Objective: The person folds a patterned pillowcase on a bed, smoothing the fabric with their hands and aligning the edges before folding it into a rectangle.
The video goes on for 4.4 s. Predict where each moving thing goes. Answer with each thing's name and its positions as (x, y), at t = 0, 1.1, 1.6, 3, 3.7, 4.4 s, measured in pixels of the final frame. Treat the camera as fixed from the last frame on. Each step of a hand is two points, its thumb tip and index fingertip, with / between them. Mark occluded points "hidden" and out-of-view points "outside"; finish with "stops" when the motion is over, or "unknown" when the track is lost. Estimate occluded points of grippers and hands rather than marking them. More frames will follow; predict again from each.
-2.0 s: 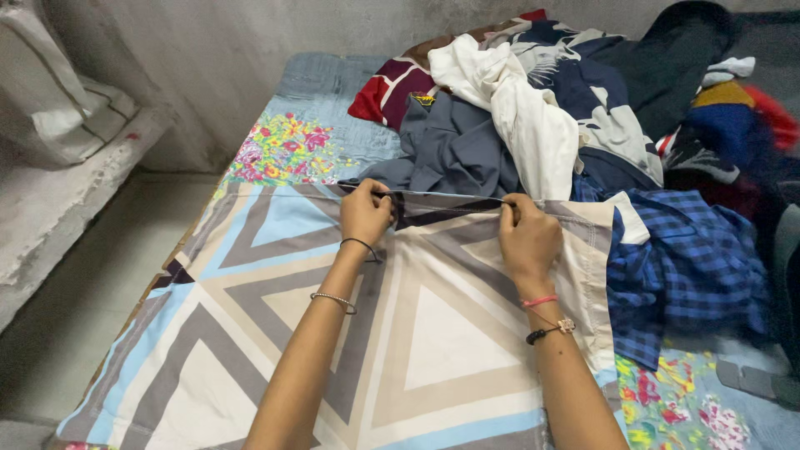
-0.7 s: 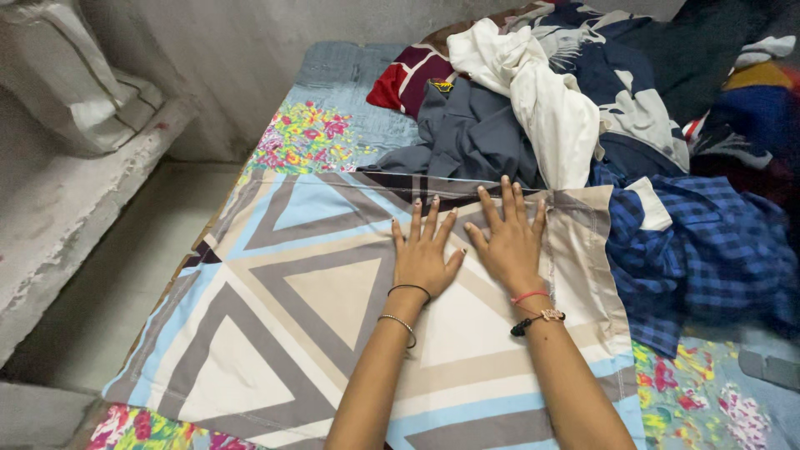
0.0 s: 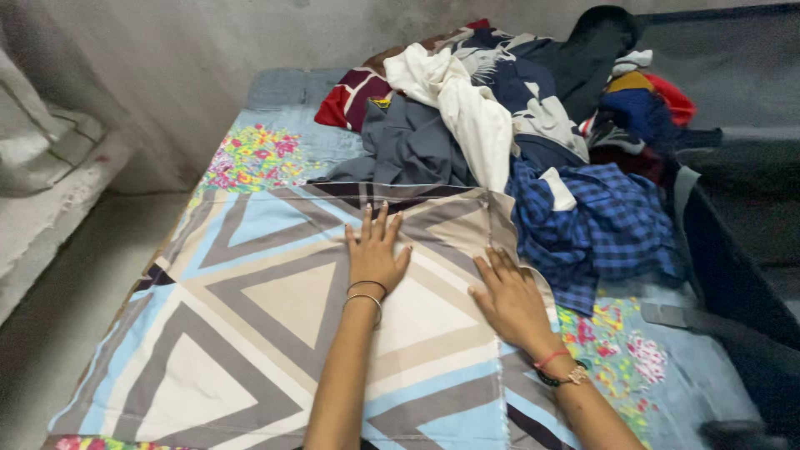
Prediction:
triangle-patterned pillowcase: (328, 306) (350, 308) (345, 313) stops
left hand: (407, 249)/(400, 214) (523, 385)/(505, 323) (463, 340)/(455, 304) outside/(526, 408) (409, 350)/(400, 308) (325, 337)/(313, 301)
right hand: (473, 290)/(479, 255) (507, 277)/(513, 263) (477, 307)/(478, 274) (483, 319)/(478, 285) (431, 358)/(424, 315) (444, 344)/(439, 306)

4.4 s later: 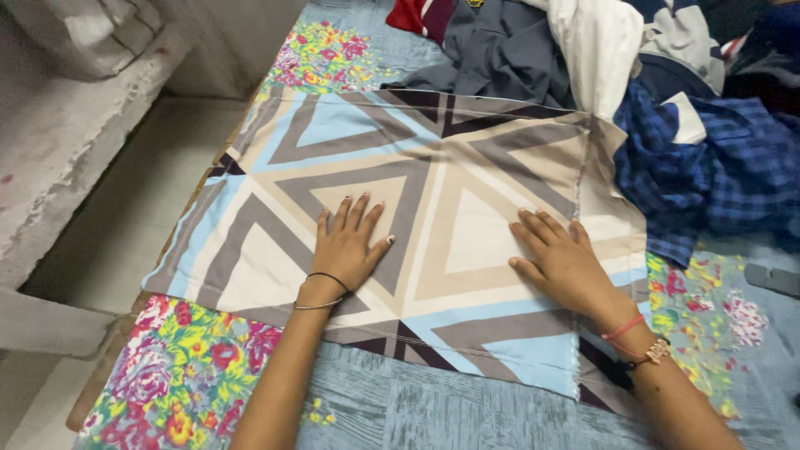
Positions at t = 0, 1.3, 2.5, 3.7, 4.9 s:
triangle-patterned pillowcase: (410, 225) (406, 199) (418, 200) (471, 240) (524, 234)
left hand: (389, 241)/(379, 205) (208, 227)/(184, 209) (359, 214)/(354, 207) (427, 284)/(420, 271) (611, 261)/(605, 244)
right hand: (511, 264)/(511, 227) (319, 212)/(313, 187) (356, 160)/(361, 134) (479, 173)/(474, 143) (649, 163)/(654, 140)

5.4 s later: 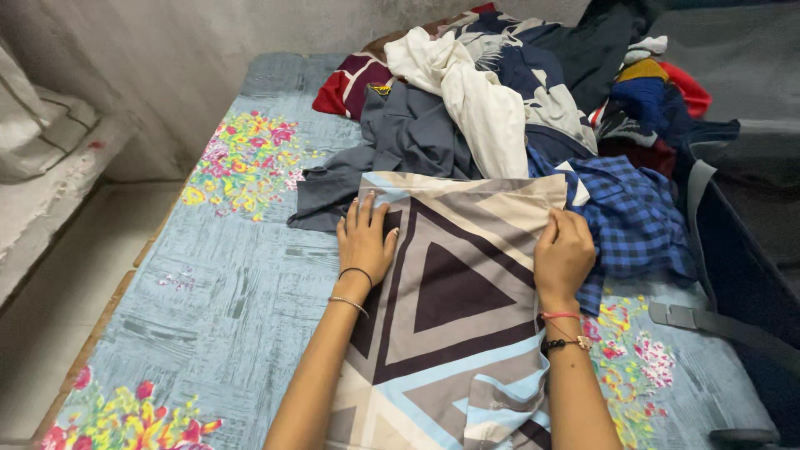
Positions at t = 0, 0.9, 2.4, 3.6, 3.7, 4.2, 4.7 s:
triangle-patterned pillowcase: (450, 306) (433, 297) (438, 313) stops
left hand: (395, 231)/(385, 204) (356, 176)/(345, 167) outside/(537, 442) (508, 437)/(519, 395) stops
right hand: (553, 216)/(553, 208) (551, 208)/(548, 201) (543, 315)/(553, 321) (559, 307)/(562, 293) (559, 310)/(558, 296) (571, 287)/(570, 273) (540, 214)/(561, 226)

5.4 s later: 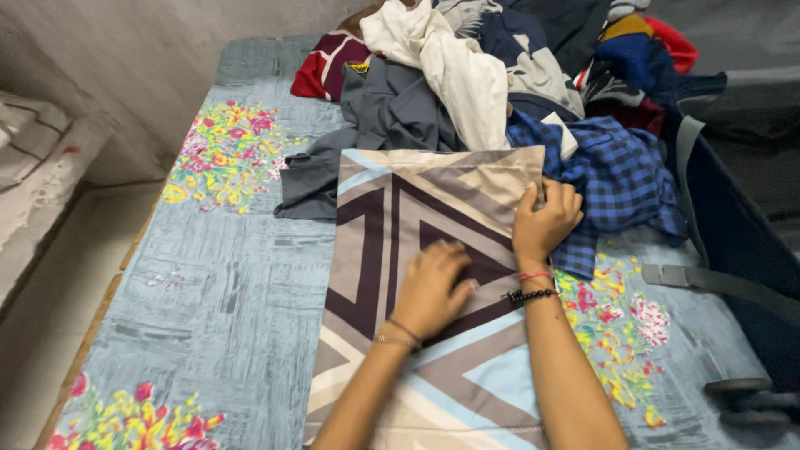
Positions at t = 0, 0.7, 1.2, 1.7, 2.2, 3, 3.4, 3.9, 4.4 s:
left hand: (472, 289)/(466, 261) (444, 229)/(431, 191) (440, 224)/(426, 188) (389, 204)/(368, 173) (394, 208)/(378, 175) (414, 272)/(397, 234) (398, 284)/(379, 250) (387, 291)/(365, 259) (412, 300)/(397, 266)
right hand: (528, 186)/(538, 184) (536, 172)/(538, 165) (454, 200)/(459, 171) (463, 196)/(490, 158) (448, 202)/(473, 163) (440, 227)/(455, 188) (444, 267)/(457, 233) (488, 275)/(510, 240) (449, 298)/(475, 257)

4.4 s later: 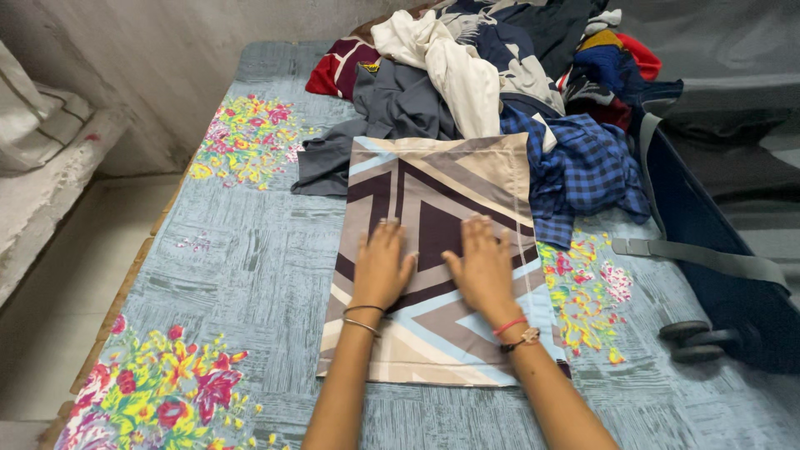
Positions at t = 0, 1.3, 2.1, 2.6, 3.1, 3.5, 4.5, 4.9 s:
left hand: (413, 255)/(401, 225) (419, 302)/(409, 244) (402, 339)/(420, 260) (381, 323)/(384, 260) (337, 343)/(340, 254) (357, 276)/(358, 251) (346, 276)/(362, 257) (387, 276)/(399, 266)
right hand: (446, 253)/(470, 219) (470, 281)/(473, 249) (471, 373)/(439, 291) (448, 339)/(442, 271) (418, 347)/(405, 305) (348, 387)/(327, 334) (398, 318)/(382, 277) (375, 368)/(361, 325)

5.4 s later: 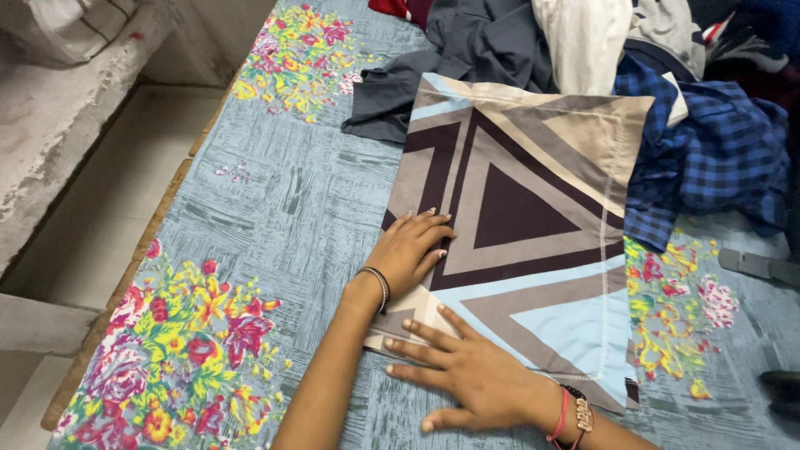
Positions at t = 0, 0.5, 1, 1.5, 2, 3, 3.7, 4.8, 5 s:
triangle-patterned pillowcase: (510, 231) (510, 231) (510, 231) (510, 231) (510, 231) (510, 231) (505, 228) (505, 273) (501, 280)
left hand: (441, 253)/(450, 235) (486, 297)/(492, 253) (505, 354)/(522, 283) (579, 421)/(596, 389) (466, 210)/(450, 173) (475, 152)/(465, 105) (452, 110)/(474, 77) (442, 154)/(458, 126) (433, 159)/(435, 152)
right hand: (422, 431)/(389, 369) (493, 338)/(492, 279) (578, 310)/(592, 264) (537, 258)/(549, 214) (532, 218)/(556, 179) (532, 153)/(555, 112) (561, 129)/(572, 90) (555, 188)/(560, 181) (557, 207)/(561, 201)

